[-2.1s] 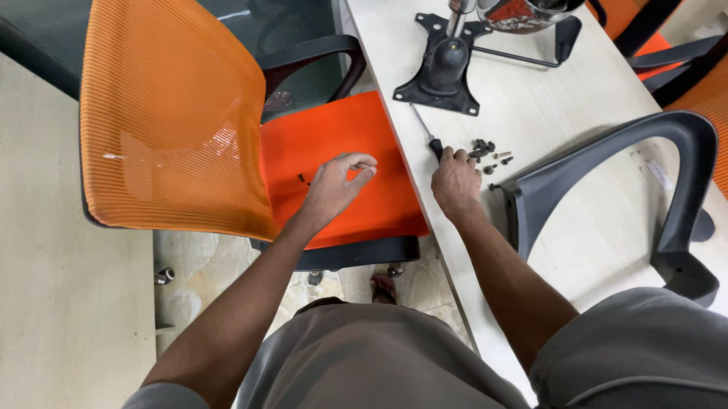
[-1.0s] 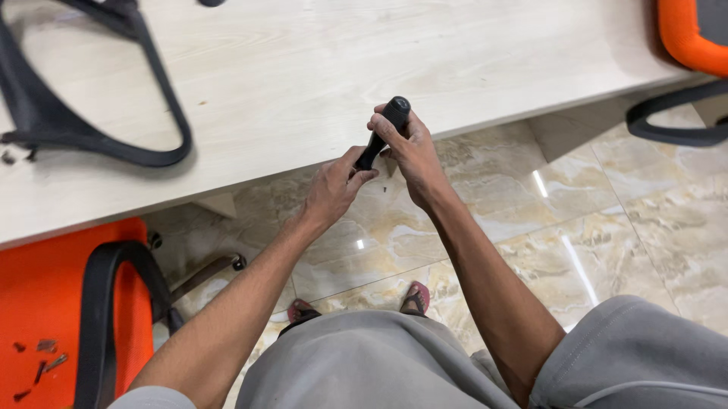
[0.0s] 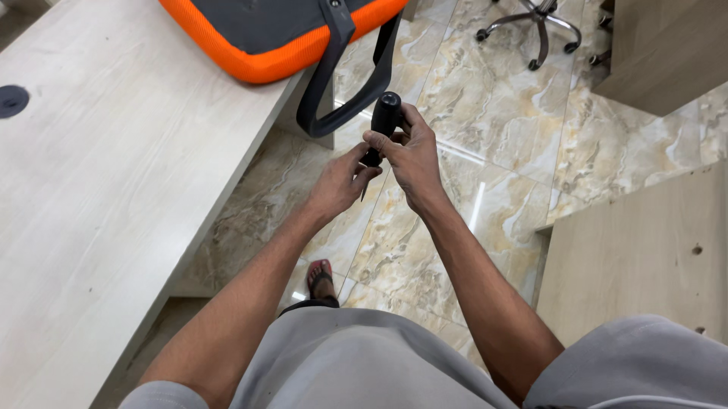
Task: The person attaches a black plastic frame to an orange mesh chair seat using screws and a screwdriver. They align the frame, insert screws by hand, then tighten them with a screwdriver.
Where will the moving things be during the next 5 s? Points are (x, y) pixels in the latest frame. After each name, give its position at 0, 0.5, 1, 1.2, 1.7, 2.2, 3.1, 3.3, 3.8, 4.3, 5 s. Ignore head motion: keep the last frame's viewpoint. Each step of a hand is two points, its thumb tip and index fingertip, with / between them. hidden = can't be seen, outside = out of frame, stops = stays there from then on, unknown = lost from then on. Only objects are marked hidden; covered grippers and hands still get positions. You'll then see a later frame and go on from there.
black-handled screwdriver: (382, 125) (391, 31) outside outside outside outside outside outside outside outside outside
left hand: (377, 169)/(374, 151) (377, 86)/(376, 97) (338, 77)/(315, 56) (331, 72)/(313, 58) (331, 69)/(315, 62) (336, 63)/(326, 49) (316, 69)/(320, 50) (314, 73)/(317, 52) (325, 57)/(321, 57) (331, 53)/(323, 57) (324, 55)/(321, 56)
right hand: (364, 133)/(378, 111) (374, 42)/(379, 35) outside outside outside outside outside (302, 2)/outside (301, 11)/outside (299, 9)/outside (297, 18)/(292, 2)

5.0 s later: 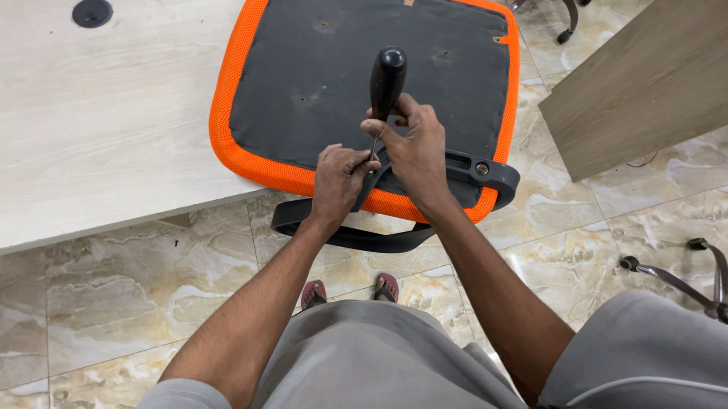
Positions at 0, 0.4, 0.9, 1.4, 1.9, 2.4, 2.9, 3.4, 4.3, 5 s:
black-handled screwdriver: (384, 91) (376, 92) (382, 95) (383, 92) (369, 96) (378, 103) (368, 101) (374, 91) (367, 90) (368, 93)
right hand: (359, 128)/(368, 113) (363, 130)/(364, 110) (366, 129)/(370, 114) (368, 127)/(366, 113) (358, 132)/(355, 120) (360, 134)/(356, 118) (351, 134)/(352, 120) (360, 128)/(359, 117) (359, 126)/(352, 115) (363, 130)/(356, 121)

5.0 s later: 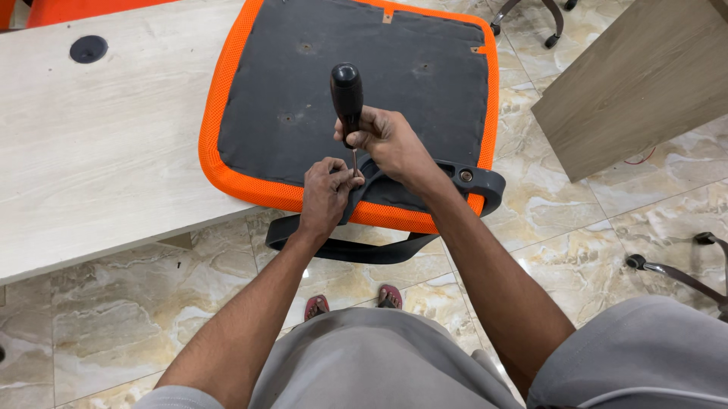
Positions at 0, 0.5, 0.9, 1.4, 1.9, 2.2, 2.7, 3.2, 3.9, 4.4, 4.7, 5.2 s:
black-handled screwdriver: (348, 103) (351, 111) (344, 103) (347, 105) (352, 105) (351, 106) (344, 107) (348, 103) (366, 103) (352, 113) (347, 115) (346, 113)
left hand: (362, 180)/(360, 176) (361, 178)/(359, 173) (341, 165)/(346, 164) (350, 175)/(352, 161) (348, 170)/(351, 168) (349, 171)/(352, 170) (348, 172)/(351, 170) (350, 171)/(353, 172) (358, 172)/(354, 167) (351, 180)/(352, 174) stops
right hand: (345, 139)/(338, 130) (349, 146)/(340, 133) (352, 134)/(337, 123) (353, 137)/(336, 119) (355, 138)/(342, 120) (349, 136)/(343, 117) (337, 134)/(333, 116) (336, 132)/(334, 110) (340, 128)/(349, 104) (331, 132)/(343, 112) (356, 113)/(327, 87) (341, 95)/(333, 101)

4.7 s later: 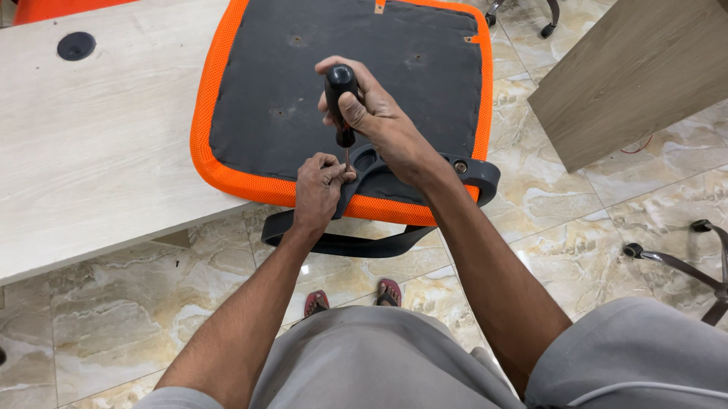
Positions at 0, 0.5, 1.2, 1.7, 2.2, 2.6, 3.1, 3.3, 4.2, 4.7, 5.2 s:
black-handled screwdriver: (341, 105) (341, 104) (347, 120) (358, 121) (369, 123) (368, 123) (364, 123) (367, 124) (370, 122) (367, 118) (373, 127)
left hand: (348, 171)/(348, 168) (351, 174)/(350, 169) (357, 174)/(349, 171) (373, 195)/(352, 150) (375, 195)/(355, 151) (374, 195)/(355, 151) (374, 195)/(359, 150) (375, 195)/(354, 149) (376, 196)/(356, 148) (376, 195)/(357, 155) (375, 198)/(358, 147)
right hand: (350, 102)/(320, 76) (335, 84)/(327, 92) (343, 93)/(326, 114) (355, 79)/(349, 106) (366, 84)/(362, 115) (365, 87)/(360, 118) (361, 87)/(354, 117) (363, 90)/(358, 120) (381, 75)/(367, 101) (362, 82)/(356, 108) (385, 80)/(377, 111)

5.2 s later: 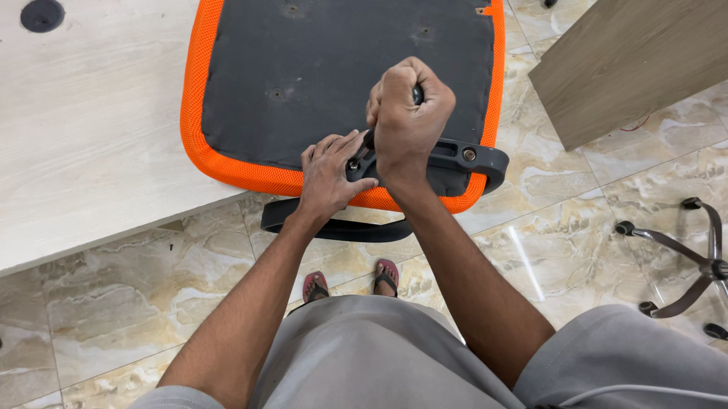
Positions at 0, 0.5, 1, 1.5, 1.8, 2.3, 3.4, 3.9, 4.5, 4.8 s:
black-handled screwdriver: (383, 118) (362, 120) (375, 123) (389, 115) (397, 112) (394, 111) (378, 120) (382, 125) (392, 119) (385, 118)
left hand: (378, 190)/(361, 136) (381, 187)/(361, 154) (380, 190)/(365, 149) (381, 191)/(362, 139) (381, 191)/(364, 138) (382, 190)/(362, 140) stops
right hand: (397, 67)/(387, 101) (350, 85)/(353, 118) (371, 84)/(365, 117) (390, 75)/(384, 107) (395, 75)/(390, 104) (392, 69)/(387, 101) (388, 62)/(381, 105) (411, 58)/(395, 96) (392, 76)/(385, 110) (388, 74)/(382, 108)

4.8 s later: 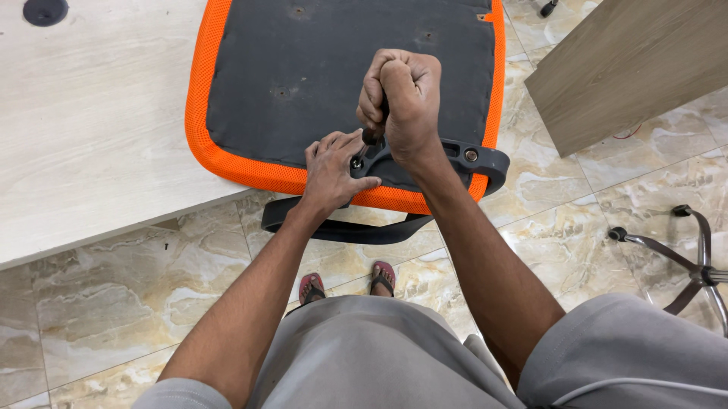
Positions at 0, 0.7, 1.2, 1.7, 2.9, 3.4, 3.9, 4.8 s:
black-handled screwdriver: (383, 112) (373, 108) (380, 103) (371, 117) (414, 107) (399, 111) (386, 113) (367, 120)
right hand: (387, 69)/(380, 102) (369, 60)/(364, 95) (370, 61)/(352, 88) (372, 72)/(355, 88) (416, 69)/(401, 90) (396, 80)/(381, 101) (386, 70)/(371, 93) (360, 90)/(344, 114)

